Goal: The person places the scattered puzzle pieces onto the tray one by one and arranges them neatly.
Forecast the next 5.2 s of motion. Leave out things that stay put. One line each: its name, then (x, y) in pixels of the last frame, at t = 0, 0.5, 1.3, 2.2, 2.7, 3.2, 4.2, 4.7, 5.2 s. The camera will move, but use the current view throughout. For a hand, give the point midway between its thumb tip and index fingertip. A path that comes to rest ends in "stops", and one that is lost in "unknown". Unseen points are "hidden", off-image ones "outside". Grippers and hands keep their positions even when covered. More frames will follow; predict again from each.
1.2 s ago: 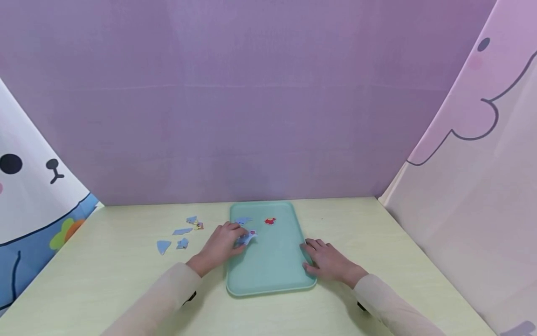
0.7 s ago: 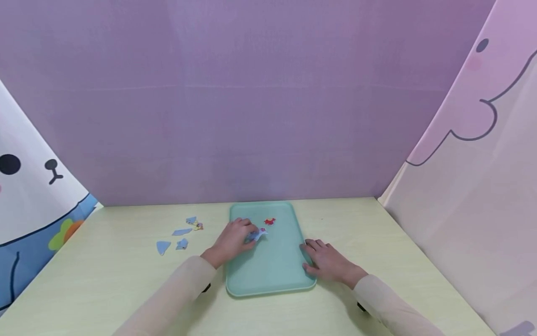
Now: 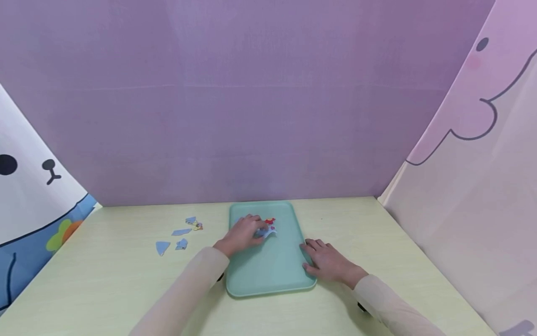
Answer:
left hand: (264, 236) (266, 233) (268, 236) (270, 233) (263, 233) (251, 237) (215, 242) (196, 245) (184, 245)

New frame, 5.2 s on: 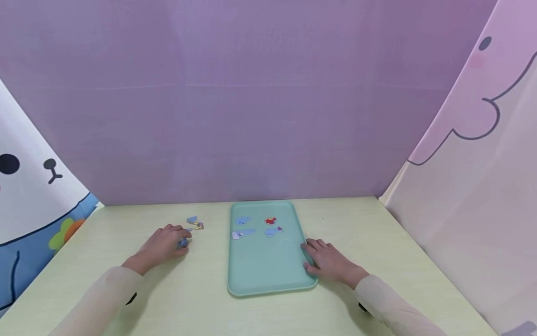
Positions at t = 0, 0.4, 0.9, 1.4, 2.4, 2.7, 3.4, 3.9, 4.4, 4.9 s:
small patterned blue puzzle piece: (183, 244) (183, 243) (183, 243) (183, 243) (184, 242) (185, 241) (200, 243) (218, 244) (233, 244) (241, 244)
left hand: (186, 245) (183, 244) (182, 244) (183, 245) (185, 244) (186, 243) (201, 245) (218, 246) (234, 247) (242, 248)

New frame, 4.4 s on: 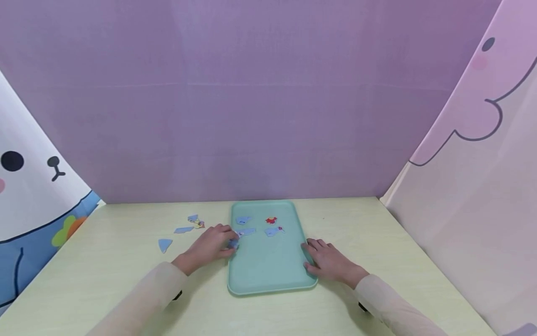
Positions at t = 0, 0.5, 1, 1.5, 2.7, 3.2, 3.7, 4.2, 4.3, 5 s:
small patterned blue puzzle piece: (233, 244) (241, 243) stops
left hand: (235, 246) (242, 247) (245, 247) (245, 248) (232, 245) (210, 243) (187, 243) (172, 244) (170, 244) (164, 248)

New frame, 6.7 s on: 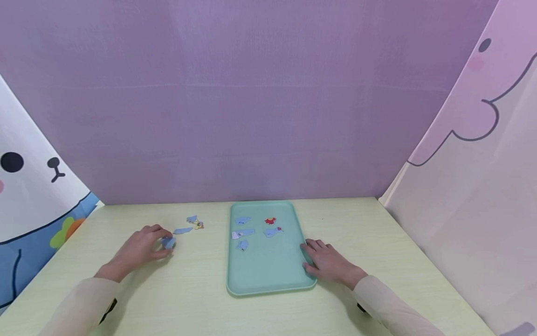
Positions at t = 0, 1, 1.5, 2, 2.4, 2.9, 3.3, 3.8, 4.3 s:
triangular blue puzzle piece: (169, 244) (208, 246) (226, 248) (246, 248) (259, 246) (268, 245) (272, 244) stops
left hand: (168, 245) (207, 248) (226, 251) (247, 252) (260, 250) (269, 248) (274, 247) stops

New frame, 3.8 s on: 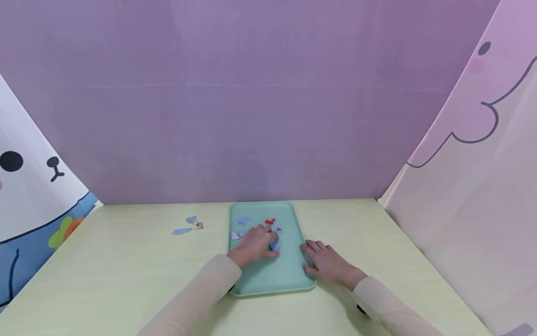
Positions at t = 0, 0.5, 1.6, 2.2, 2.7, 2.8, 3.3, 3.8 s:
left hand: (276, 249) (276, 249) (269, 245) (250, 245) (231, 240) (225, 238) (206, 232) (188, 231)

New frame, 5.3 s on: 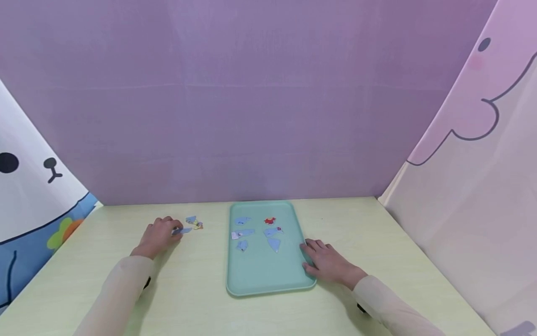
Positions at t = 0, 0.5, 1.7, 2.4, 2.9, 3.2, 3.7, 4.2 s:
long narrow blue puzzle piece: (182, 231) (181, 232) (186, 233) (197, 240) (215, 245) (226, 250) (241, 257) (245, 261)
left hand: (179, 232) (179, 234) (182, 235) (194, 242) (211, 247) (223, 251) (239, 259) (242, 262)

